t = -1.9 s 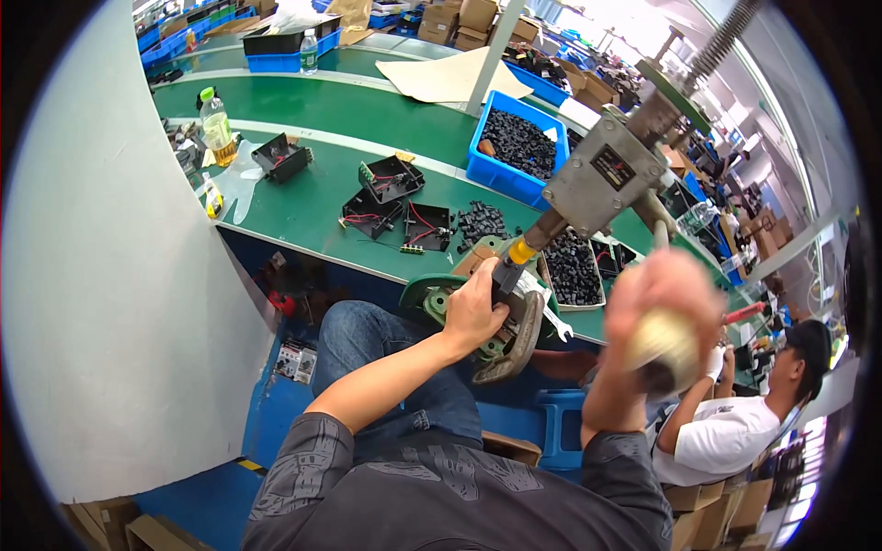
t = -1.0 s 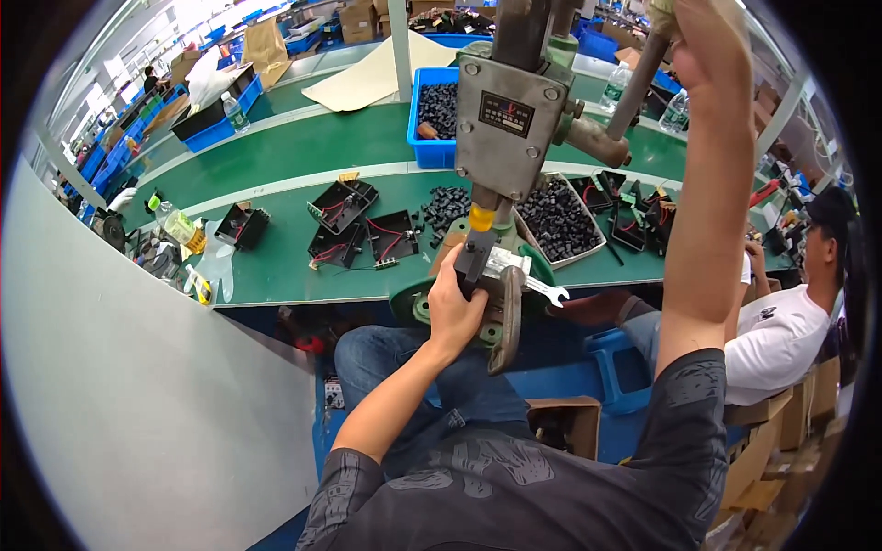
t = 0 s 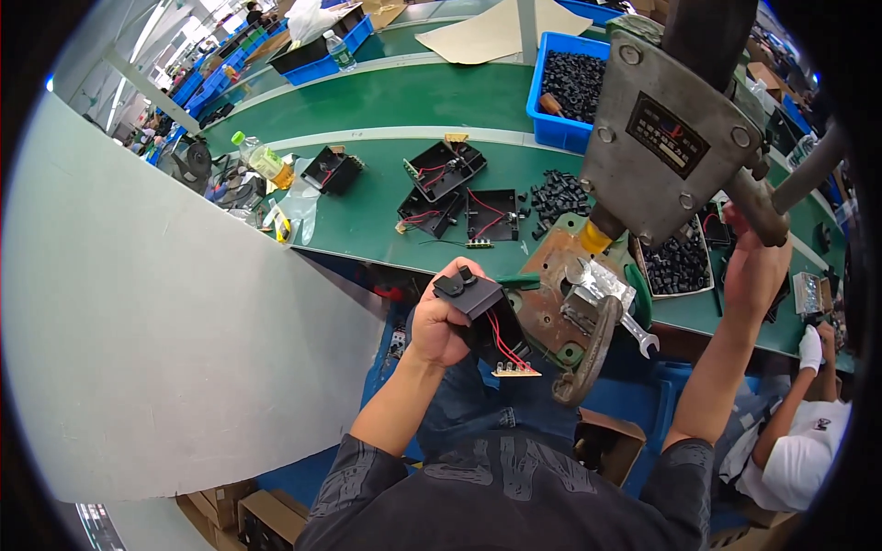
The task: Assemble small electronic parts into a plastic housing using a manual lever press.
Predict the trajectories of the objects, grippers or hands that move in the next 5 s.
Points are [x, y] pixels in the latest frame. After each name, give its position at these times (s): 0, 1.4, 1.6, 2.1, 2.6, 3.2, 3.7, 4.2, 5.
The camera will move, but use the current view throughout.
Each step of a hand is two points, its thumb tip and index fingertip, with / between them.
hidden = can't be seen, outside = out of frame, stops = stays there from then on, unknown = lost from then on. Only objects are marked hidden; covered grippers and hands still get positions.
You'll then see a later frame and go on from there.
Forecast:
black plastic housing with wired circuit board: [484, 317] [508, 410] [505, 411] [517, 420] [506, 435] [485, 432] [453, 394] [450, 317] [407, 282]
left hand: [453, 324]/[469, 276] [515, 411]/[522, 399] [508, 407]/[517, 401] [513, 414]/[522, 414] [502, 432]/[508, 411] [469, 411]/[476, 405] [437, 371]/[444, 370] [433, 290]/[438, 288] [431, 298]/[435, 296]
right hand: [766, 210]/[753, 183] [537, 427]/[538, 406] [536, 421]/[533, 404] [548, 425]/[544, 410] [533, 447]/[531, 429] [492, 421]/[491, 410] [452, 376]/[450, 365] [442, 289]/[440, 280] [440, 301]/[436, 289]

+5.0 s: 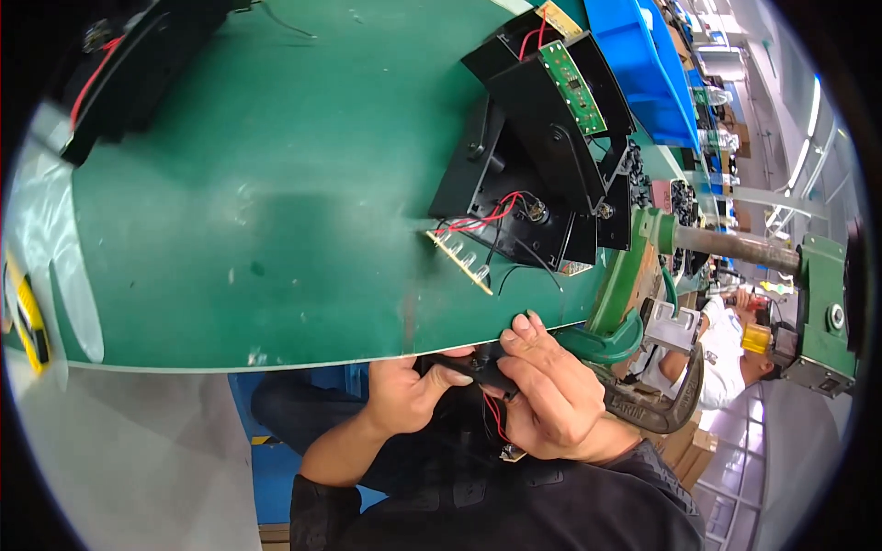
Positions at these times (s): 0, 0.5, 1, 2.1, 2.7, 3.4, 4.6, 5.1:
black plastic housing with wired circuit board: [475, 386] [501, 373] [502, 456] hidden hidden hidden hidden hidden
black plastic housing with wired circuit board: [691, 172] [691, 172] [691, 172] [691, 172] [691, 172] [606, 74] [637, 161] [554, 272]
right hand: [511, 377]/[506, 362] [509, 377]/[508, 365] [499, 365]/[504, 349] [669, 458]/[698, 454] [663, 123]/[663, 121] [647, 104]/[641, 101] [718, 267]/[723, 258] [666, 500]/[679, 490]

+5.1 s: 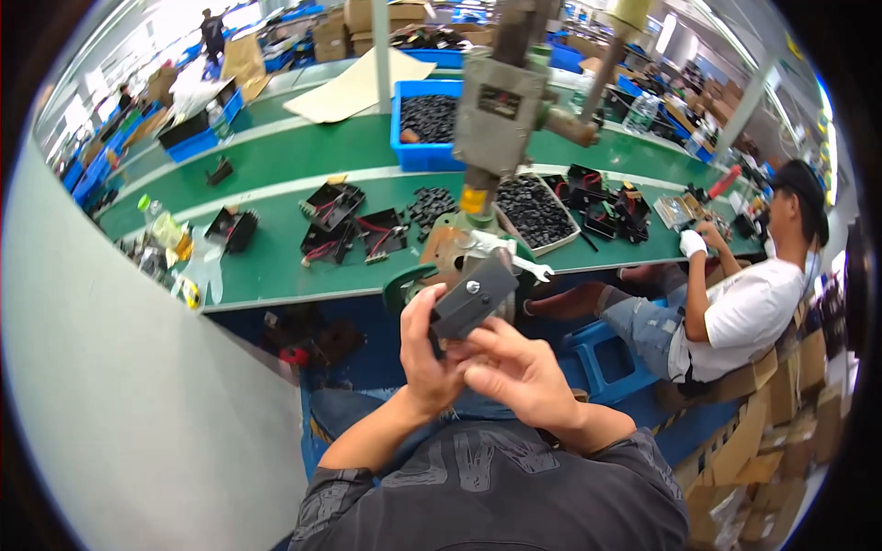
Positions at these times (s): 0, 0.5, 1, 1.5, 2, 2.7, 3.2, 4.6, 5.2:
black plastic housing with wired circuit board: [473, 296] [403, 372] [444, 346] [467, 324] [421, 313] [432, 287] [429, 295] [411, 279] [435, 236]
small black knob: hidden hidden hidden hidden hidden [516, 284] [494, 307] [442, 270] [429, 229]
left hand: [467, 327]/[438, 284] [392, 368]/[408, 327] [411, 356]/[421, 328] [414, 332]/[416, 316] [373, 307]/[395, 296] [414, 277]/[418, 270] [425, 284]/[419, 274] [372, 284]/[365, 267] [441, 264]/[415, 242]
right hand: [473, 371]/[464, 344] [443, 355]/[423, 347] [472, 342]/[460, 338] [481, 344]/[474, 330] [539, 232]/[538, 230] [521, 281]/[511, 270] [496, 308]/[491, 297] [454, 304]/[456, 249] [507, 275]/[505, 246]

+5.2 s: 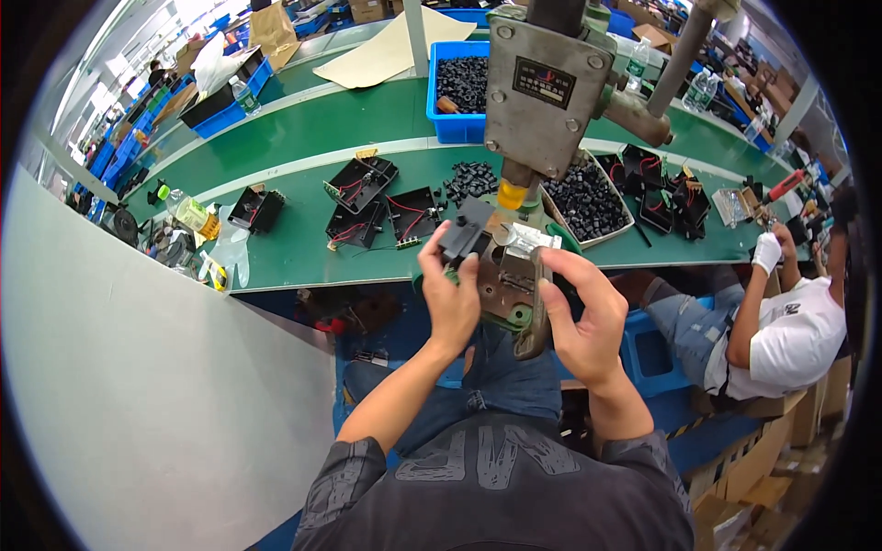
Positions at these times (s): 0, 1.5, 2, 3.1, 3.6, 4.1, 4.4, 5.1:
press lever with yellow taped grip: [692, 39] [622, 245] [694, 28] [683, 51] stops
black plastic housing with wired circuit board: [466, 237] [487, 247] [484, 230] [380, 106] stops
black plastic housing with wired circuit board: hidden hidden hidden [661, 207] [471, 324] [469, 332] [477, 339] [439, 318]
small black knob: [463, 220] hidden [492, 217] hidden hidden hidden hidden hidden
left hand: [475, 261]/[447, 234] [523, 266]/[495, 231] [508, 255]/[480, 224] [343, 137]/[350, 136] [439, 280]/[465, 279] [428, 297]/[450, 297] [429, 303]/[447, 300] [396, 285]/[414, 279]
right hand: [544, 291]/[544, 260] [538, 335]/[551, 365] unknown

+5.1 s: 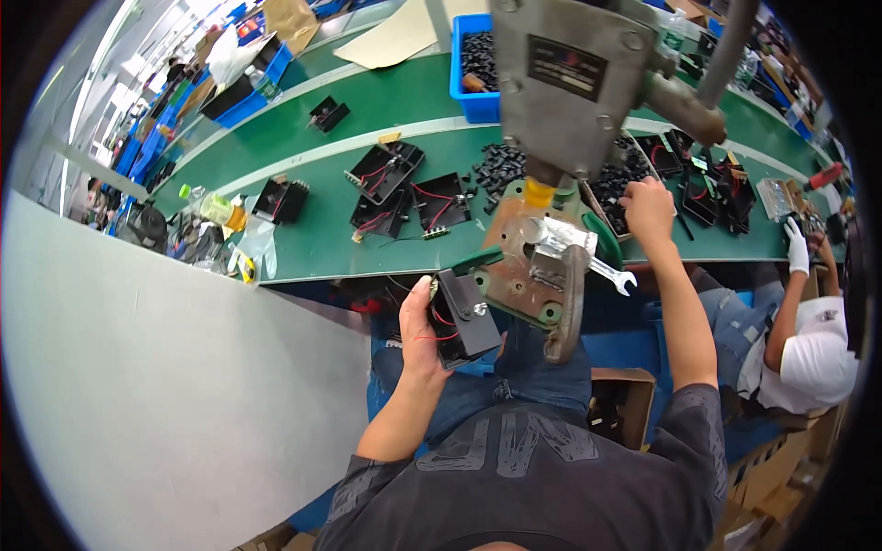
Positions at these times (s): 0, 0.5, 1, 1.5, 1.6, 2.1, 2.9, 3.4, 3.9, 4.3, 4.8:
black plastic housing with wired circuit board: [462, 317] [494, 323] [507, 337] [502, 345] [503, 348] [502, 334] [483, 287] [514, 245] [527, 242] [526, 243] [474, 231]
small black knob: hidden [595, 284] [576, 324] [563, 342] [562, 347] [536, 327] [478, 263] [513, 228] [529, 221] [528, 220] [462, 209]
left hand: [417, 283]/[436, 275] [451, 280]/[465, 270] [488, 295]/[490, 285] [497, 331]/[487, 312] [499, 342]/[486, 322] [464, 328]/[458, 310] [473, 322]/[456, 272] [525, 275]/[496, 233] [528, 272]/[510, 226] [530, 275]/[514, 229] [491, 270]/[459, 226]
right hand: [629, 196]/[635, 195] [603, 280]/[592, 267] [588, 319]/[575, 312] [570, 336]/[563, 329] [569, 340]/[562, 333] [552, 327]/[541, 307] [525, 294]/[512, 242] [623, 291]/[629, 262] [616, 289]/[617, 269] [616, 290]/[618, 269] [529, 295]/[519, 262]

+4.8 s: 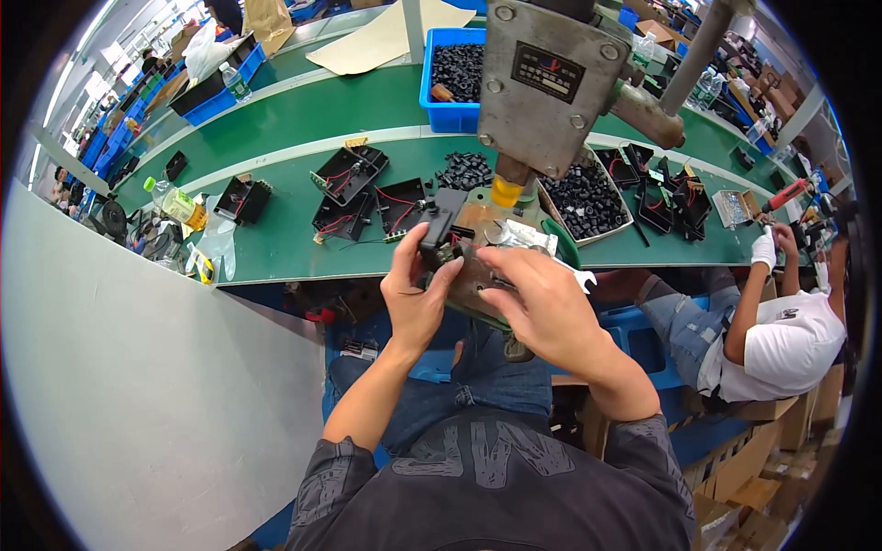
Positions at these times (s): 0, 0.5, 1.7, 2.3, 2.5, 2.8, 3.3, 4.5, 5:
press lever with yellow taped grip: [710, 30] [710, 30] [710, 30] [710, 30] [710, 30] [710, 30] [745, 89] [656, 239] [625, 242]
black plastic housing with wired circuit board: [442, 230] [423, 267] [479, 243] [495, 241] [496, 237] [505, 235] [510, 232] [516, 247] [508, 248]
small black knob: [431, 208] [407, 240] [478, 225] [495, 221] [495, 219] [504, 218] [510, 216] hidden hidden
left hand: [457, 269]/[428, 225] [398, 306]/[395, 258] [487, 266]/[466, 228] [495, 270]/[481, 223] [496, 270]/[485, 222] [503, 272]/[491, 223] [509, 265]/[490, 219] [514, 273]/[492, 225] [509, 267]/[498, 233]
right hand: [497, 290]/[489, 256] [443, 311]/[435, 285] [576, 271]/[573, 259] [589, 275]/[587, 260] [687, 191]/[692, 154] unknown

